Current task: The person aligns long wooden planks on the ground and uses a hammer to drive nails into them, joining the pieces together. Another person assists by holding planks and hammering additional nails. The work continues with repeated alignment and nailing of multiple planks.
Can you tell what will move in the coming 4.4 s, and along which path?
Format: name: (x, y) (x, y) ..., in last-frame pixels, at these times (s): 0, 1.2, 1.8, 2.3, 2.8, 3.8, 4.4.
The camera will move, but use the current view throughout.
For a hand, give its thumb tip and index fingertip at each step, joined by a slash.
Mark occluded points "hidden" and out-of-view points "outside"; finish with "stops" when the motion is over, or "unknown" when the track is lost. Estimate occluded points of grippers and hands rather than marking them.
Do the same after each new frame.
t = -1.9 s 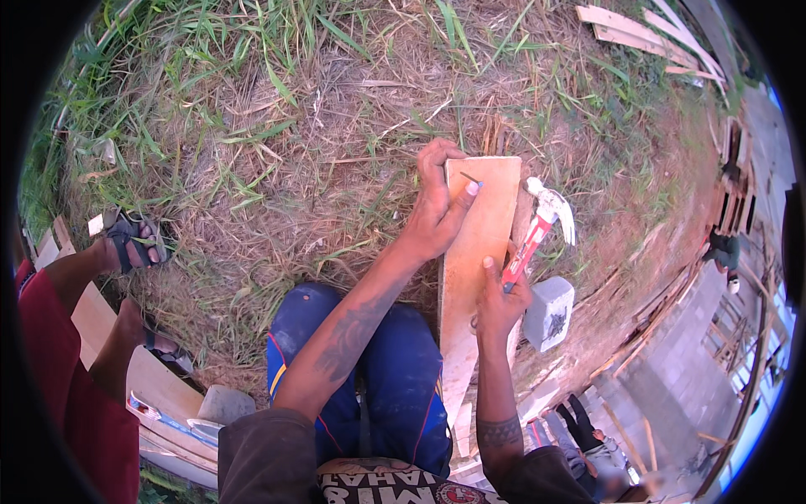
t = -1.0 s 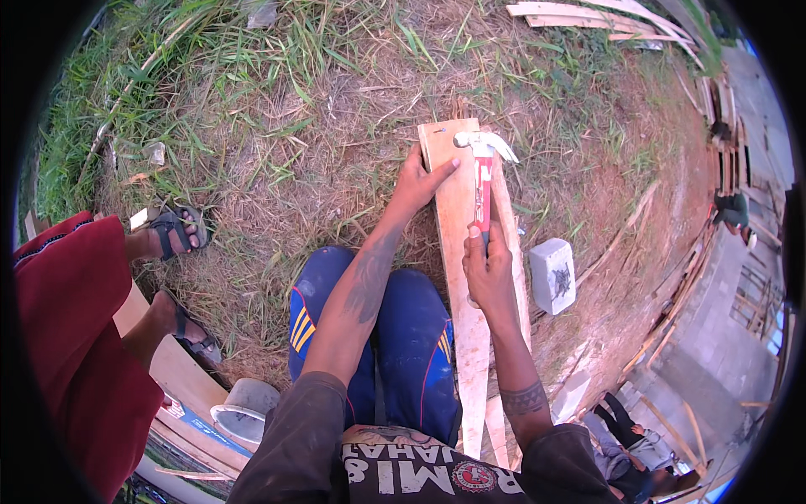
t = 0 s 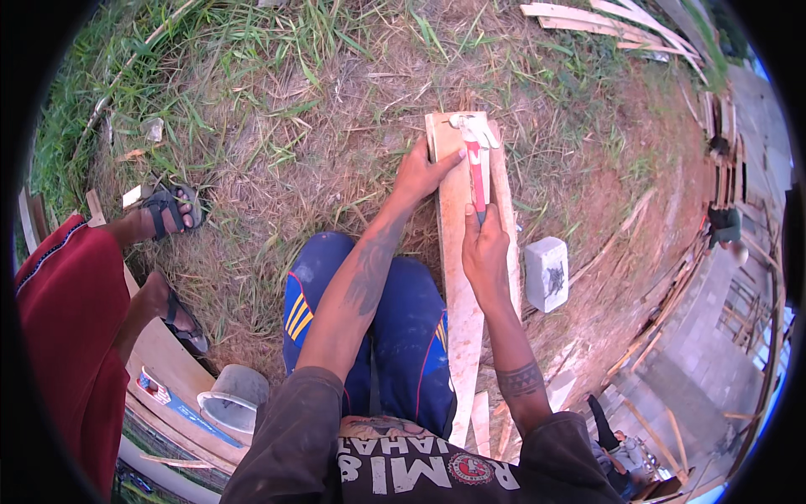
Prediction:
red-handled claw hammer: (476, 176) (554, 194) (474, 179) (481, 181) (478, 184) (538, 210) (558, 201)
long wide wooden plank: (462, 302) (461, 299) (461, 308) (460, 318) (459, 320) (467, 309) (465, 301)
right hand: (478, 209)/(484, 209) (490, 213)/(485, 218) (464, 210)/(467, 216) (483, 198)/(460, 220) (472, 208)/(457, 224) (486, 220)/(494, 219) (503, 222)/(508, 219)

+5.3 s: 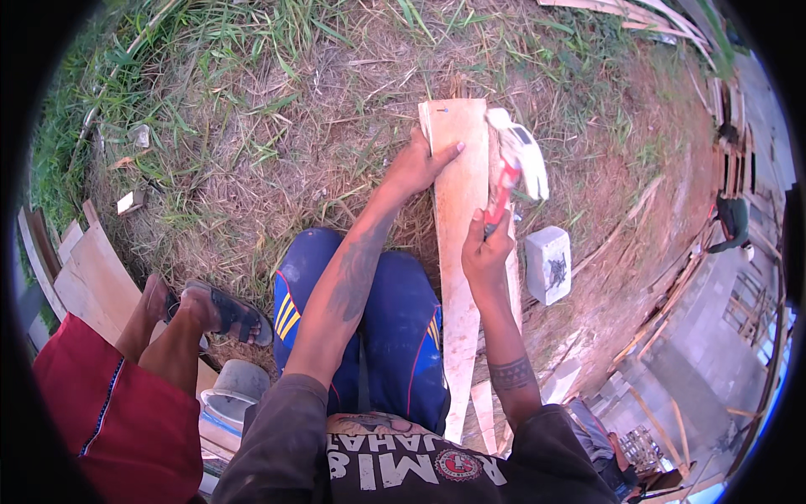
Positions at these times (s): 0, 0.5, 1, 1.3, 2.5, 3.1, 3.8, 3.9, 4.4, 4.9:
red-handled claw hammer: (506, 186) (489, 168) (537, 198) (541, 213) (528, 202) stops
long wide wooden plank: (460, 302) (457, 300) (457, 290) (461, 271) (458, 258) (452, 313) (443, 327) (445, 332) (450, 295) (454, 271)
long narrow wooden batten: hidden hidden hidden hidden hidden (507, 400) (458, 359) (463, 360) (500, 375) (485, 337)
left hand: (459, 144)/(427, 137) (458, 143)/(426, 131) (459, 145)/(424, 135) (442, 143)/(407, 108) (420, 114)/(427, 106) (406, 111)/(392, 88) (381, 81)/(373, 72) (394, 98)/(381, 77) (413, 107)/(405, 101) (409, 102)/(414, 104)
right hand: (480, 211)/(488, 211) (478, 203)/(488, 201) (496, 220)/(502, 219) (528, 233)/(536, 235) (472, 286)/(468, 291) (464, 355)/(462, 360) (470, 383)/(461, 389) (476, 392)/(466, 398) (478, 384)/(467, 391) (484, 362)/(478, 366)

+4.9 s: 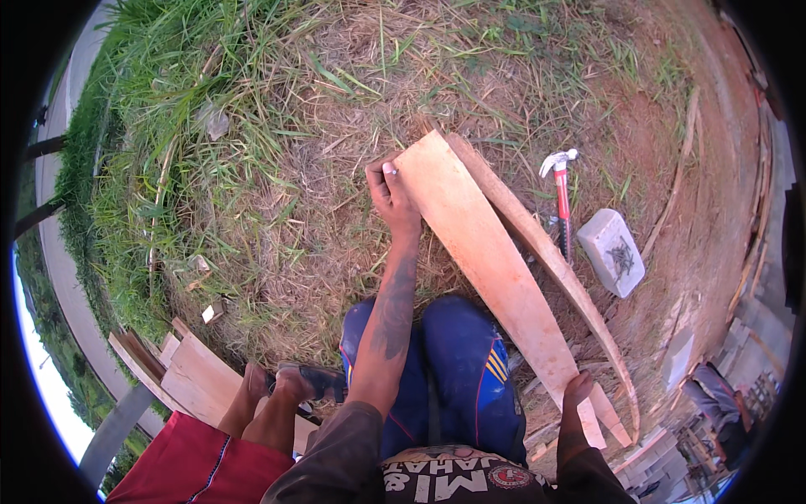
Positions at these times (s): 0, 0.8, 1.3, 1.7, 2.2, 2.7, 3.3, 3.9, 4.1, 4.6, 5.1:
long wide wooden plank: (514, 296) (513, 285) (505, 274) (493, 255) (494, 258) (492, 253) (489, 257) (483, 253) (476, 249) (479, 250) (487, 248)
long narrow wooden batten: (553, 355) (472, 291) (470, 284) (472, 277) (471, 278) (470, 271) (471, 274) (468, 270) (461, 258) (463, 265) (469, 264)
left hand: (385, 166)/(394, 162) (396, 171)/(415, 158) (400, 173)/(414, 156) (408, 175)/(421, 157) (407, 174)/(420, 155) (405, 171)/(419, 156) (405, 174)/(419, 156) (401, 174)/(417, 160) (397, 174)/(415, 159) (390, 170)/(412, 147) (389, 159)/(429, 157)
right hand: (581, 369)/(577, 373) (561, 309)/(562, 310) (543, 303)/(561, 284) (511, 315)/(534, 260) (505, 311)/(530, 259) (501, 307)/(527, 252) (489, 282)/(514, 230) (480, 285)/(503, 229) (472, 275)/(500, 222) (480, 283)/(506, 228) (484, 281)/(511, 224)

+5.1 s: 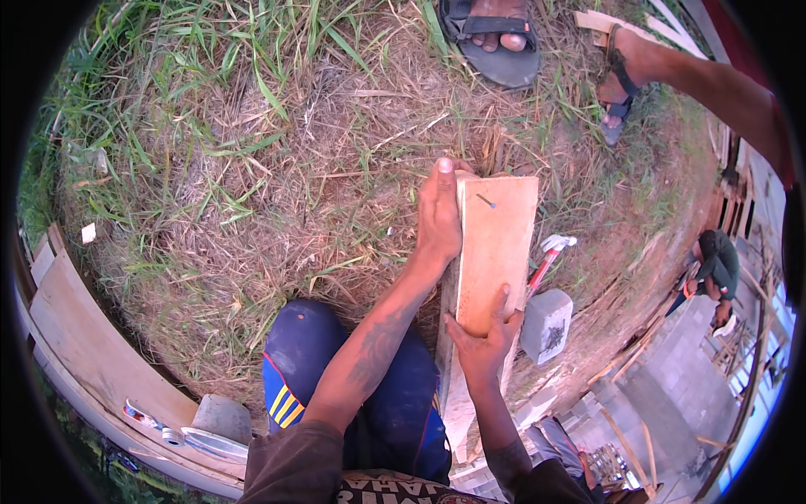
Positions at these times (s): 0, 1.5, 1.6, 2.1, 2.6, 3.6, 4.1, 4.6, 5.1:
long wide wooden plank: (485, 305) (469, 340) (471, 342) (471, 347) (469, 352) (477, 354) (468, 348) (470, 342) (473, 341)
long narrow wooden batten: (448, 305) (447, 440) (445, 429) (449, 440) (453, 445) (450, 423) (446, 364) (440, 370) (442, 370)
left hand: (441, 161)/(469, 177) (472, 236)/(453, 200) (460, 232)/(442, 198) (458, 229)/(440, 198) (460, 236)/(428, 191) (455, 295)/(377, 246) (414, 241)/(435, 232) (457, 280)/(448, 249) (465, 277)/(439, 247)
right hand: (446, 321)/(507, 285) (431, 288)/(480, 267) (427, 289)/(477, 266) (421, 286)/(471, 261) (423, 289)/(469, 259) (457, 282)/(482, 257) (485, 270)/(512, 249) (467, 322)/(479, 298) (477, 289)/(504, 268)

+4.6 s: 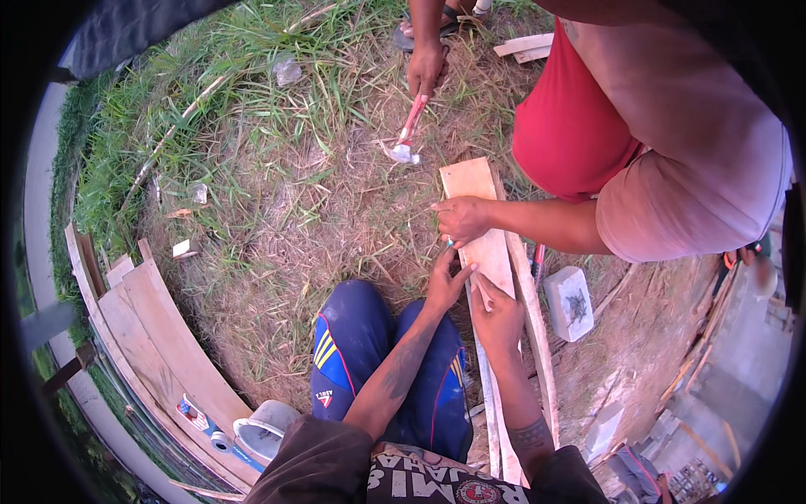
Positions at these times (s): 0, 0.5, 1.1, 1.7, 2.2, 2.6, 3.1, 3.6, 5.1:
long wide wooden plank: (494, 315) (501, 322) (501, 333) (498, 345) (495, 367) (496, 369) (495, 395) (488, 404) (491, 401)
long narrow wooden batten: (482, 365) (486, 369) (478, 339) (488, 411) (474, 375) (472, 382) (472, 401) hidden outside
left hand: (476, 268)/(465, 246) (480, 260)/(458, 244) (487, 268)/(470, 262) (513, 364)/(508, 329) (472, 369)/(465, 352) (482, 380)/(474, 364) (473, 374)/(468, 354) (465, 383)/(470, 358) (477, 364)/(471, 353)
right hand: (481, 287)/(489, 269) (495, 275)/(515, 255) (494, 282)/(518, 261) (481, 385)/(522, 364) (476, 398)/(509, 373) (514, 399)/(524, 389) (508, 414)/(508, 423) (502, 430)/(503, 443) (501, 415)/(503, 422)

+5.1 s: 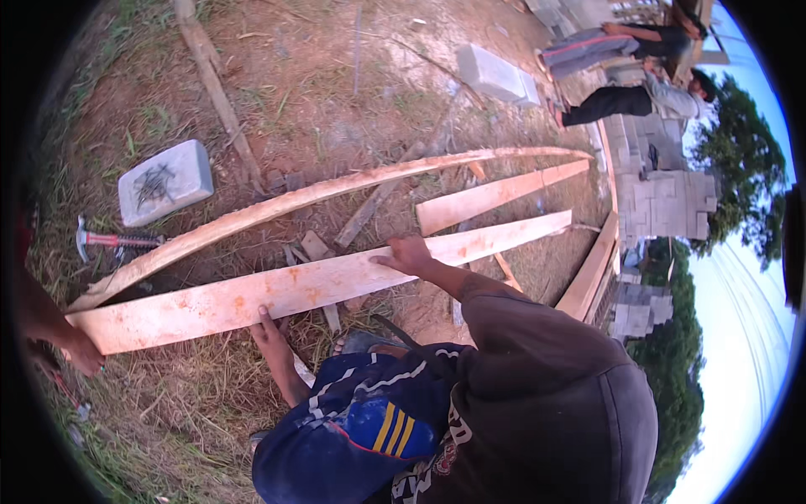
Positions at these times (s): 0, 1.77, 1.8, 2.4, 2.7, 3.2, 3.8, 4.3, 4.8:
long wide wooden plank: (334, 280) (292, 299) (286, 290) (211, 285) (214, 282) (216, 281) (208, 297) (207, 301) (227, 295)
long narrow wooden batten: (583, 228) (578, 253) (579, 265) hidden hidden hidden (204, 302) (207, 311) (211, 304)
left hand: (254, 310)/(253, 303) (263, 323)/(259, 318) (256, 326)/(249, 322) (276, 300)/(268, 298) (276, 296)/(265, 298) (270, 285)/(249, 278) (240, 313)/(212, 328) (216, 321)/(206, 332) (208, 328)/(215, 291)
right hand: (370, 261)/(391, 253) (418, 264)/(423, 257) (409, 262)/(412, 253) (222, 299)/(197, 284) (219, 294)/(195, 268) (212, 287)/(217, 267) (205, 293)/(231, 273) stops

